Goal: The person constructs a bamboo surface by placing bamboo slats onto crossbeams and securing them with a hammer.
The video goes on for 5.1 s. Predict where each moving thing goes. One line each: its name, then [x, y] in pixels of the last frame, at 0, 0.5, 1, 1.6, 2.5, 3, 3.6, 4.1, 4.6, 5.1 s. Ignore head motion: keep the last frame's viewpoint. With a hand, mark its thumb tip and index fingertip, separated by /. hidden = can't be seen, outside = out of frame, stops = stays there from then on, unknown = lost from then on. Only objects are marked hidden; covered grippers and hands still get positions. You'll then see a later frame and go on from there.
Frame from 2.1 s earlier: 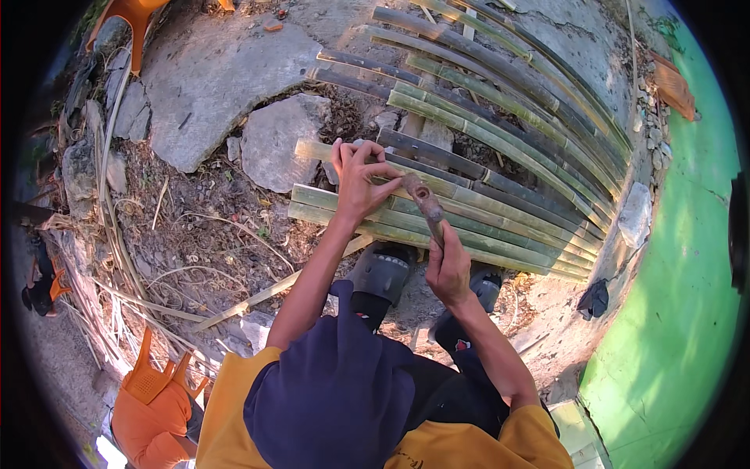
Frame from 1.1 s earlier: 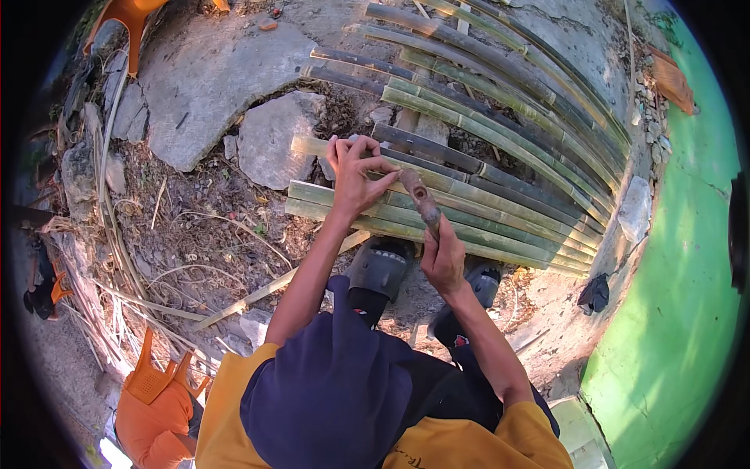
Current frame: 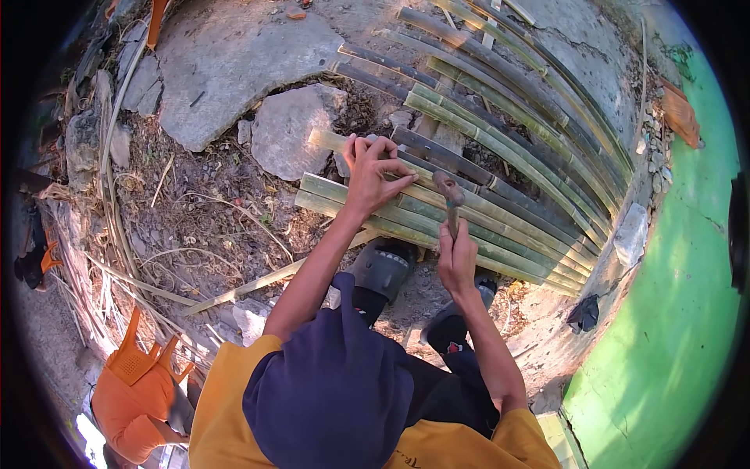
hammer with teal-banded handle: [452, 211] [442, 211] [446, 208] [455, 221] [460, 208] [445, 205] [440, 205] [455, 221] [437, 203] [450, 204]
left hand: [412, 176]/[405, 172] [411, 177]/[404, 171] [414, 178]/[407, 173] [414, 177]/[408, 172] [407, 195]/[387, 140] [415, 194]/[378, 134] stops

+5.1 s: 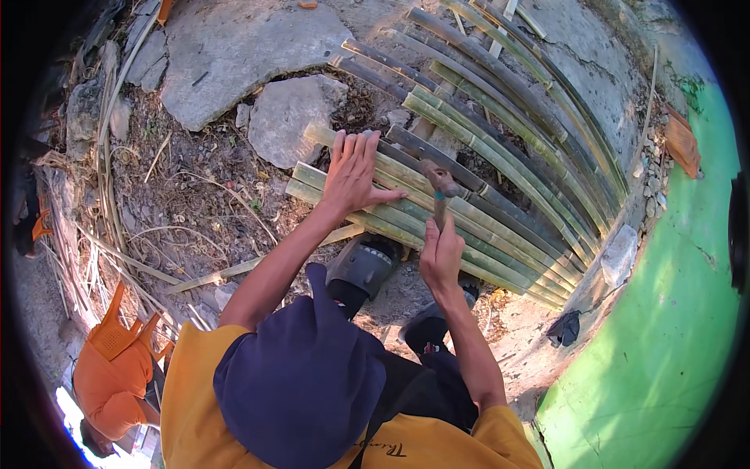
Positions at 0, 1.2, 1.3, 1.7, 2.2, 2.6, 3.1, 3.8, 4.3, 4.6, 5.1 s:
hammer with teal-banded handle: [439, 206] [451, 205] [459, 215] [451, 207] [421, 205] [424, 203] [442, 212] [461, 214] [438, 201] [423, 199] [430, 205]
left hand: [405, 193]/[375, 128] [405, 192]/[374, 126] [409, 192]/[379, 125] [406, 191]/[378, 126] [405, 193]/[377, 127] [405, 191]/[378, 125] [405, 190]/[379, 125] [382, 182]/[367, 146] [388, 186]/[373, 138] [401, 211]/[381, 125] [396, 210]/[381, 125]
right hand: [426, 218]/[430, 214] [434, 213]/[436, 204] [438, 217]/[442, 205] [431, 212]/[434, 205] [419, 212]/[422, 209] [421, 213]/[424, 209] [424, 215]/[428, 212] [452, 217]/[446, 230] [433, 212]/[432, 215] [422, 210]/[424, 210] [422, 215]/[424, 216]

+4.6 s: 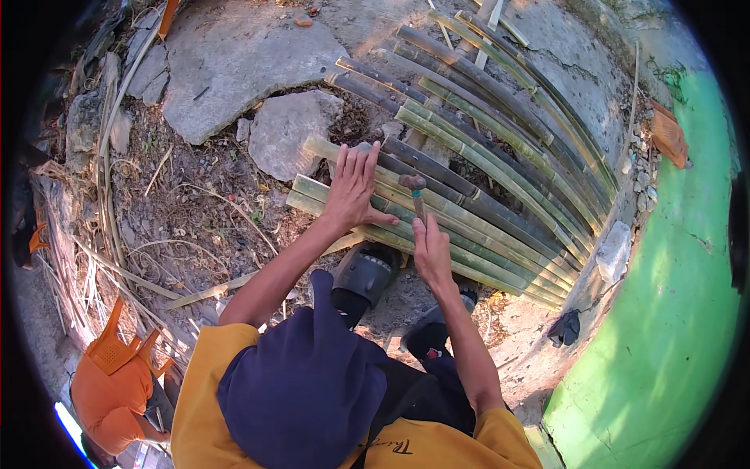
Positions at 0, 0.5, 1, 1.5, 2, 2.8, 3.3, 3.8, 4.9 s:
hammer with teal-banded handle: [418, 206] [425, 211] [417, 213] [464, 216] [445, 210] [442, 219] [432, 212] [464, 226] [450, 201]
left hand: [398, 219]/[376, 137] [393, 219]/[376, 137] [395, 219]/[377, 138] [385, 166]/[369, 138] [397, 146]/[374, 153] [394, 146]/[371, 151] [393, 146]/[371, 153] [399, 171]/[370, 162] [393, 182]/[378, 149]
right hand: [418, 217]/[421, 217] [418, 222]/[420, 222] [415, 220]/[419, 220] [457, 217]/[454, 233] [432, 218]/[432, 221] [421, 220]/[421, 220] [423, 219]/[422, 228] [454, 226]/[448, 241] [428, 202]/[439, 212]

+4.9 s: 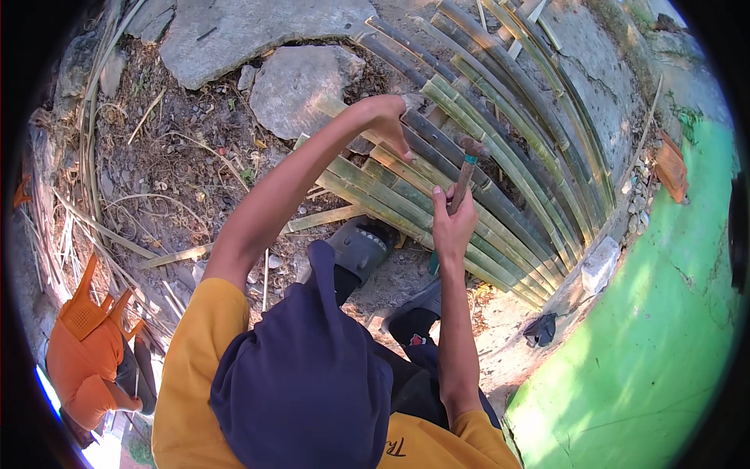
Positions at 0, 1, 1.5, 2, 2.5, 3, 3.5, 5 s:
hammer with teal-banded handle: [461, 188] [433, 191] [436, 178] [436, 177] [429, 191] [427, 193] [429, 192] [442, 196]
left hand: [402, 156]/[389, 119] [399, 142]/[391, 103] [399, 140]/[392, 107] [401, 138]/[394, 106] [403, 140]/[396, 110] [400, 141]/[395, 111] [397, 140]/[393, 109] [400, 134]/[400, 103]
right hand: [438, 184]/[447, 196] [430, 201]/[431, 199] [434, 195]/[437, 184] [434, 191]/[437, 188] [427, 204]/[430, 203] [426, 202]/[429, 209] [425, 204]/[428, 206] [433, 202]/[440, 200]

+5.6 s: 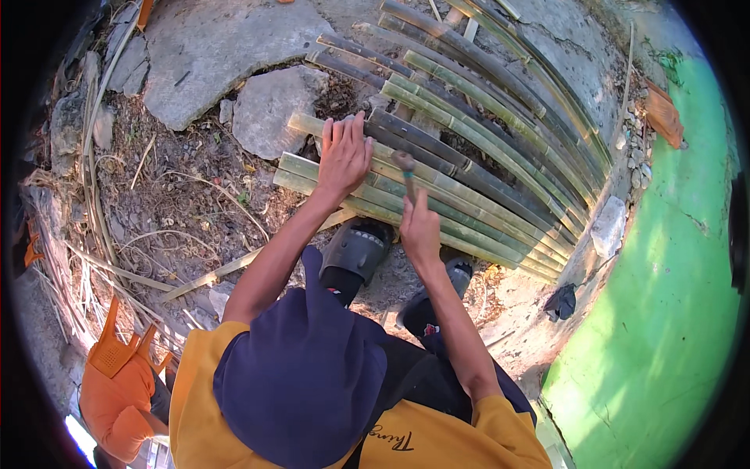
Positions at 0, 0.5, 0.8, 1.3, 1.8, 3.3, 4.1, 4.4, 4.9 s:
hammer with teal-banded handle: [409, 188] [459, 200] [465, 196] [455, 193] [460, 197] [447, 183] [466, 192] [535, 298] [472, 302]
left hand: [370, 138]/[362, 108] [385, 157]/[352, 122] [382, 162]/[350, 131] [379, 162]/[355, 129] [373, 160]/[351, 124] [373, 131]/[358, 120] [367, 128]/[350, 124] [364, 127]/[347, 123] [353, 138]/[331, 103]
right hand: [405, 202]/[411, 200] [452, 202]/[451, 210] [455, 198]/[449, 208] [444, 196]/[440, 206] [447, 198]/[443, 209] [432, 184]/[436, 195] [452, 191]/[462, 191] [525, 295]/[532, 294] [448, 293]/[453, 293]

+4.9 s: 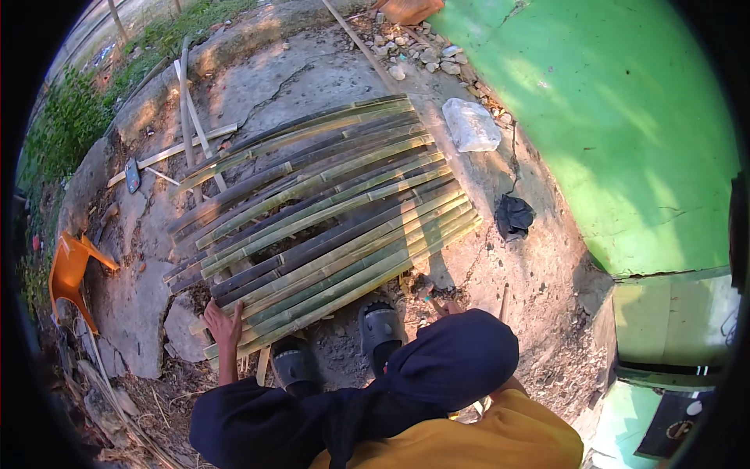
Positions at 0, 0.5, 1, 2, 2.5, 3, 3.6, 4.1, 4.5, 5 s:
small metal nail: hidden hidden hidden hidden hidden [245, 270] [245, 291] [245, 290] [255, 279] [254, 267]
left hand: [238, 301]/[211, 294] [237, 300]/[208, 294] [231, 307]/[201, 302] [231, 310]/[202, 305] [228, 300]/[217, 298] [235, 291]/[227, 296] [237, 293]/[212, 285] [231, 293]/[211, 282] [231, 288]/[218, 278] [237, 284]/[223, 281]
right hand: [422, 318]/[428, 314] [525, 235]/[527, 230] [511, 228]/[514, 223] [523, 220]/[526, 220] [457, 176]/[454, 170] [251, 275]/[245, 270] [245, 289]/[246, 286] [245, 290]/[245, 286] [253, 277]/[256, 275] [252, 265]/[255, 261]

